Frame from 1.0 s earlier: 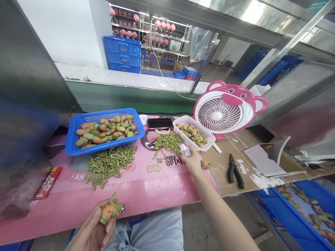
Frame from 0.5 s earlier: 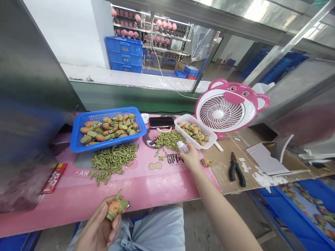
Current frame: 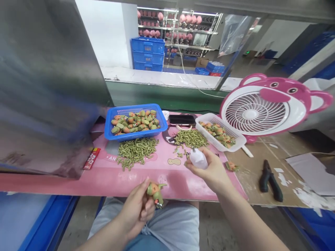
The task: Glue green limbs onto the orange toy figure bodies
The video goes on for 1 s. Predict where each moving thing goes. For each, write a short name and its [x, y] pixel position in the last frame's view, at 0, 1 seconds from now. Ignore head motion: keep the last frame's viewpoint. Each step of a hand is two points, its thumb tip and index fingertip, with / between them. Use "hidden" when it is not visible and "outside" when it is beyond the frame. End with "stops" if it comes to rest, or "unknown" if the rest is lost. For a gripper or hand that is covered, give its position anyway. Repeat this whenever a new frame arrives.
small white glue bottle: [198, 159] [165, 186]
orange and green toy figure: [155, 192] [163, 202]
left hand: [154, 181]/[156, 192] [163, 185]/[160, 203]
right hand: [187, 163]/[193, 158] [170, 195]/[166, 184]

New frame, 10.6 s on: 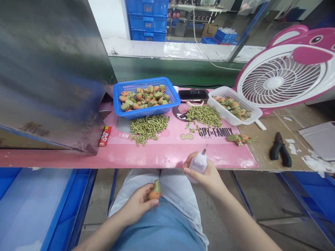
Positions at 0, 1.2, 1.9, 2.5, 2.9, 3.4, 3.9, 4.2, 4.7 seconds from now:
small white glue bottle: [197, 166] [172, 118] [170, 126] [163, 127] [169, 122] [196, 126] [191, 136] stops
orange and green toy figure: [155, 192] [158, 186] [160, 186] [157, 189] [154, 160] [164, 136] [170, 150] [171, 150] [172, 152]
small green toy limb: hidden hidden hidden hidden hidden [181, 131] [176, 144] stops
left hand: [162, 197]/[159, 189] [163, 188]/[163, 187] [164, 188]/[164, 187] [164, 194]/[160, 190] [164, 166]/[159, 161] [177, 142]/[169, 141] [181, 155]/[173, 159] [180, 155]/[175, 160] [183, 154]/[176, 161]
right hand: [184, 167]/[188, 163] [169, 119]/[170, 117] [164, 128]/[165, 125] [159, 129]/[160, 125] [162, 123]/[165, 121] [181, 136]/[187, 129] [177, 150]/[182, 138] stops

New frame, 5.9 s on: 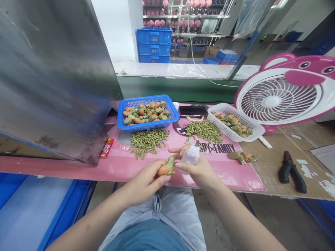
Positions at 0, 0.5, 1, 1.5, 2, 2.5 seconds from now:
small white glue bottle: [191, 155] [189, 171] [191, 172] [192, 174] [195, 162] [196, 154]
orange and green toy figure: [166, 168] [168, 176] [169, 176] [169, 178] [158, 166] [151, 164]
small green toy limb: [171, 173] [174, 184] [174, 185] [174, 187] [160, 172] [147, 159]
left hand: [171, 177]/[170, 175] [172, 191]/[169, 180] [174, 185]/[171, 178] [174, 187]/[171, 181] [155, 163]/[156, 173] [153, 164]/[155, 168]
right hand: [176, 165]/[182, 156] [173, 183]/[180, 169] [173, 182]/[180, 170] [173, 184]/[180, 172] [183, 165]/[186, 158] [187, 155]/[192, 149]

